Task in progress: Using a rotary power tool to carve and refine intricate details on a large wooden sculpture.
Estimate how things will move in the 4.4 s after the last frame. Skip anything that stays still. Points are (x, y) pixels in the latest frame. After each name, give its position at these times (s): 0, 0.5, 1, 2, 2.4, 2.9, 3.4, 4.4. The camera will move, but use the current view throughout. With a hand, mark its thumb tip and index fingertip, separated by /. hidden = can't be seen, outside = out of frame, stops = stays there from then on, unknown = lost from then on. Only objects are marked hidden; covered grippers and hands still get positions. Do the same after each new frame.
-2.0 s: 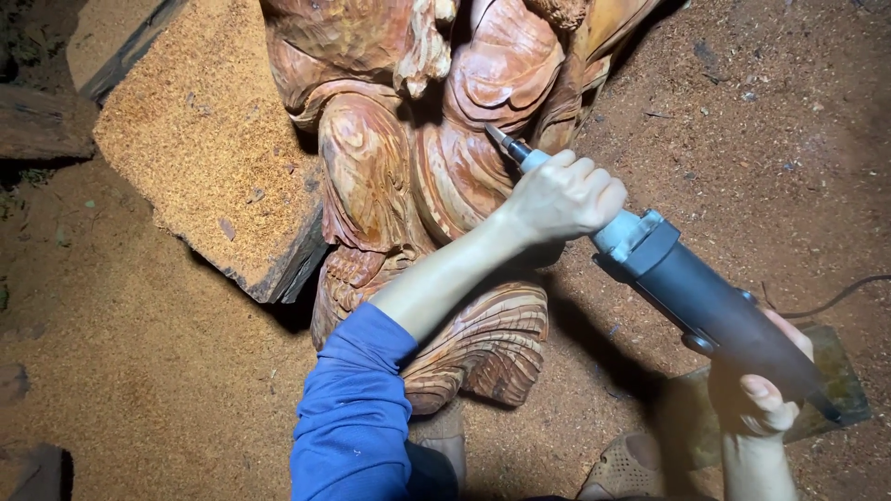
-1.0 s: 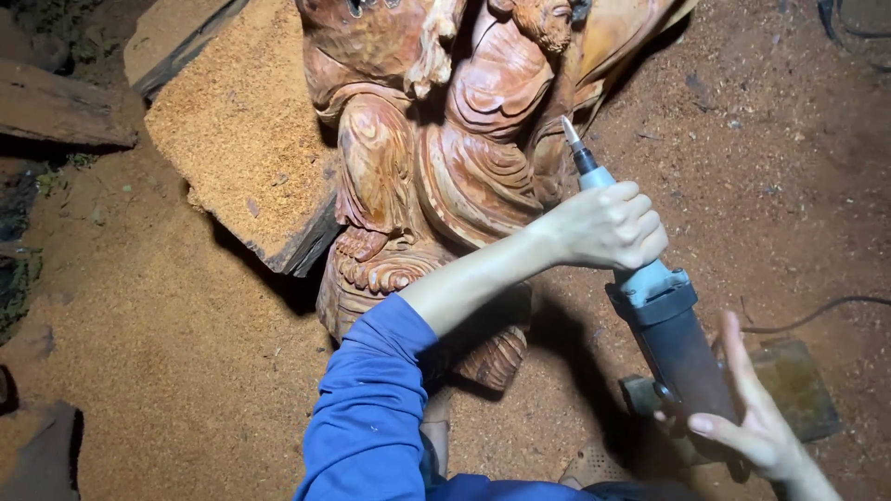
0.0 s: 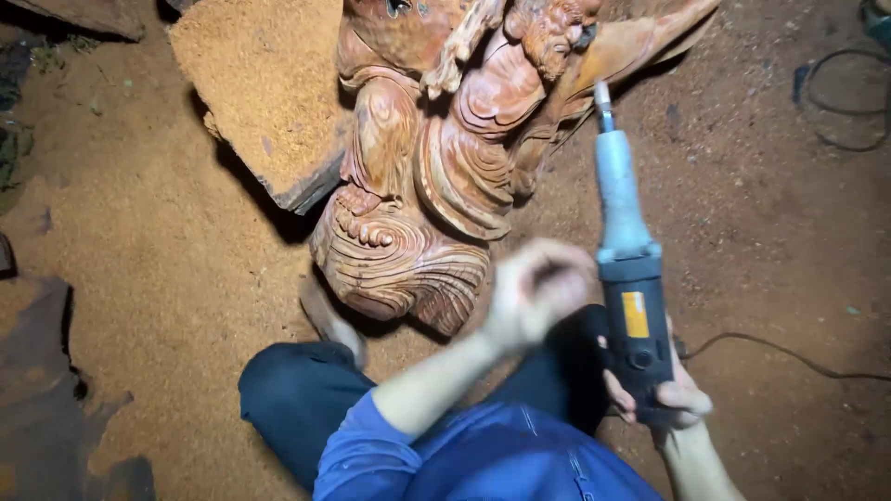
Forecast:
blue and dark gray corded rotary carving tool: (629, 264) (523, 280) (551, 220) (551, 165) (567, 162) (583, 167) (584, 170) (599, 177)
left hand: (583, 282)/(587, 265) (526, 175)/(533, 189) (524, 138)/(519, 146) (508, 107)/(509, 112) (519, 104)/(526, 110) (527, 111)/(529, 117) (526, 118)/(531, 130) (537, 124)/(539, 139)
right hand: (663, 395)/(660, 316) (533, 386)/(565, 296) (584, 313)/(592, 225) (602, 246)/(574, 150) (627, 241)/(597, 146) (651, 243)/(617, 152) (670, 242)/(625, 155) (685, 251)/(644, 169)

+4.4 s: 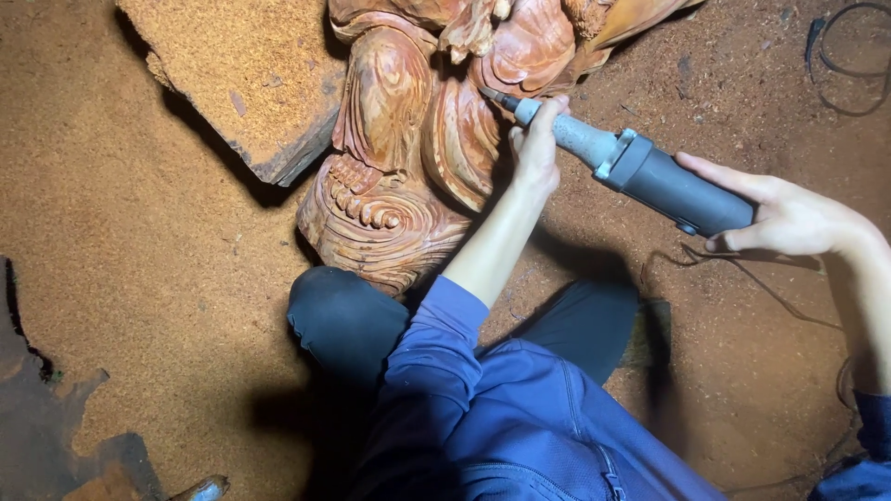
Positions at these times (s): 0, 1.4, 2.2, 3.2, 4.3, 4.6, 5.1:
blue and dark gray corded rotary carving tool: (631, 164) (634, 163) (588, 208) (580, 214) (603, 180) (606, 179) (601, 218)
left hand: (567, 100)/(562, 113) (575, 103)/(550, 94) (559, 129)/(541, 125) (555, 129)/(541, 121) (566, 116)/(536, 107) (564, 117)/(534, 108) (584, 125)/(576, 133)
right hand: (716, 251)/(679, 157) (708, 231)/(674, 157) (600, 282)/(610, 206) (585, 277)/(602, 208) (629, 237)/(627, 169) (631, 236)/(628, 167) (623, 299)/(634, 218)

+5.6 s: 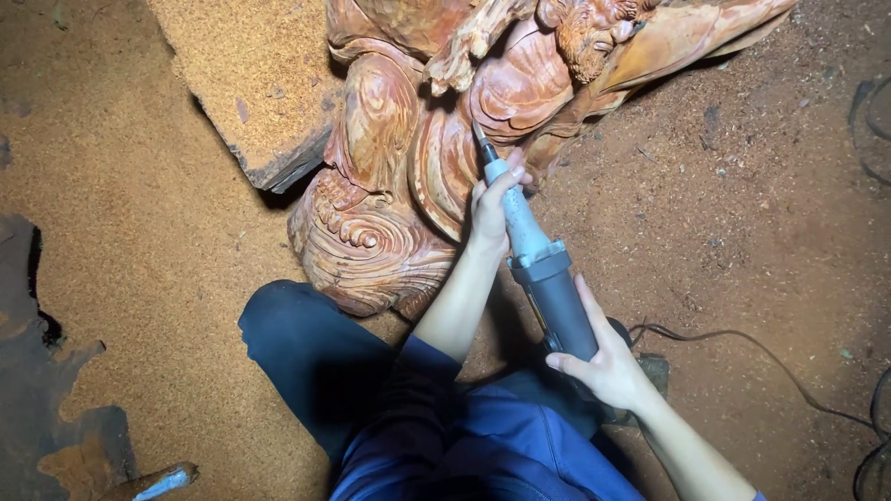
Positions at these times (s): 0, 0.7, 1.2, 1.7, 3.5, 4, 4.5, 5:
blue and dark gray corded rotary carving tool: (542, 266) (548, 266) (586, 256) (615, 240) (385, 231) (327, 225) (391, 198) (581, 244)
left hand: (519, 170)/(529, 178) (522, 172)/(514, 150) (539, 165)/(526, 147) (555, 159)/(549, 148) (308, 144)/(316, 120) (250, 160)/(250, 158) (310, 120)/(315, 110) (564, 183)/(560, 172)
right hand: (550, 360)/(581, 276) (557, 360)/(587, 275) (615, 347)/(626, 256) (665, 334)/(661, 238) (760, 400)/(773, 368) unknown

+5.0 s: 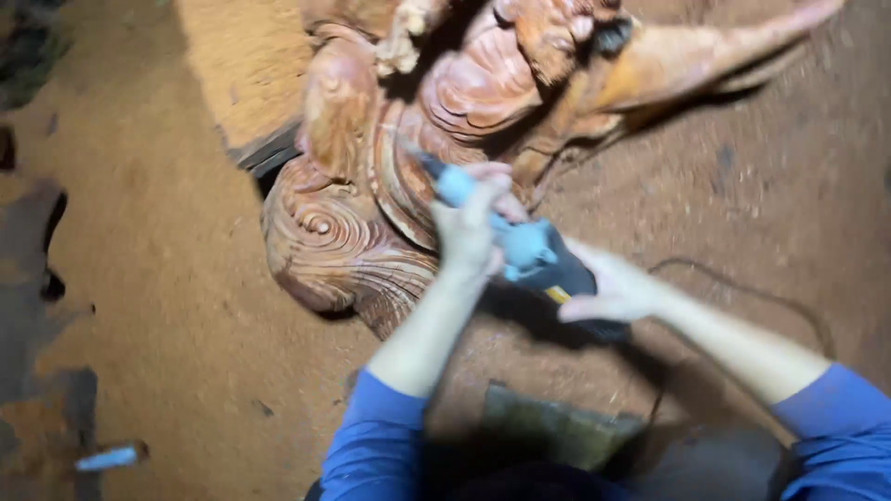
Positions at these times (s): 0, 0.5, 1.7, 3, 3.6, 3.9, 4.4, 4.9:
blue and dark gray corded rotary carving tool: (529, 250) (763, 172) (691, 188) (676, 128) (677, 120) stops
left hand: (505, 177)/(503, 166) (611, 294)/(610, 291) (662, 127)/(653, 114) (571, 113)/(573, 127) (576, 104)/(578, 116) stops
right hand: (567, 306)/(555, 233) (749, 239)/(713, 214) (712, 246)/(689, 180) (787, 168)/(759, 93) (789, 158)/(758, 89) stops

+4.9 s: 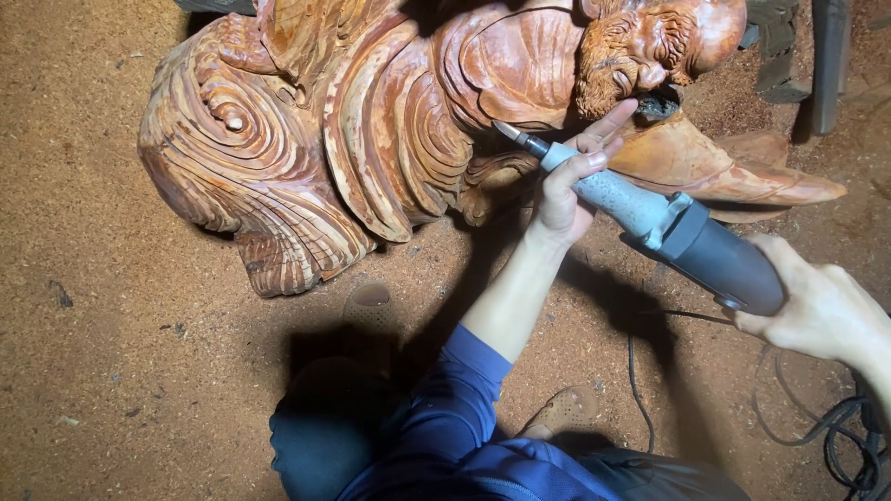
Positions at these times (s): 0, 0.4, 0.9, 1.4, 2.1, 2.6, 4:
blue and dark gray corded rotary carving tool: (674, 230) (675, 228) (677, 226) (680, 225) (678, 224) (619, 273) (520, 280)
left hand: (601, 158)/(600, 168) (603, 158)/(598, 169) (605, 155)/(599, 169) (607, 156)/(615, 151) (605, 155)/(624, 134) (581, 203)/(588, 183) (527, 195)/(526, 200)
right hand: (736, 318)/(744, 244) (737, 317)/(743, 242) (736, 307)/(746, 237) (741, 304)/(748, 236) (737, 301)/(745, 231) (658, 363)/(663, 281) (513, 373)/(541, 317)

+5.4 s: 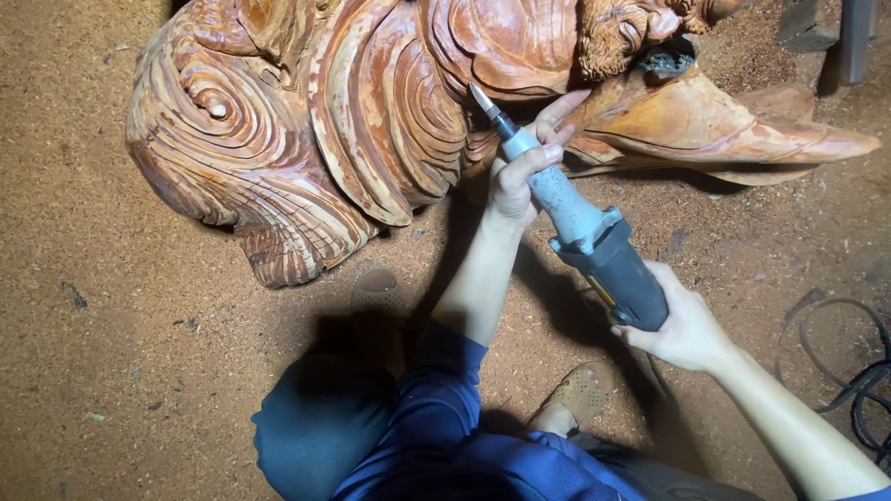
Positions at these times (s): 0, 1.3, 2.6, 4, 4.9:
blue and dark gray corded rotary carving tool: (589, 241) (634, 214) (655, 212) (502, 226) (503, 230)
left hand: (559, 150)/(554, 159) (583, 137)/(581, 143) (608, 141)/(606, 149) (529, 166)/(513, 122) (534, 162)/(518, 162)
right hand: (619, 334)/(636, 262) (686, 310)/(687, 232) (692, 293)/(694, 219) (480, 277)/(504, 246) (479, 277)/(494, 248)

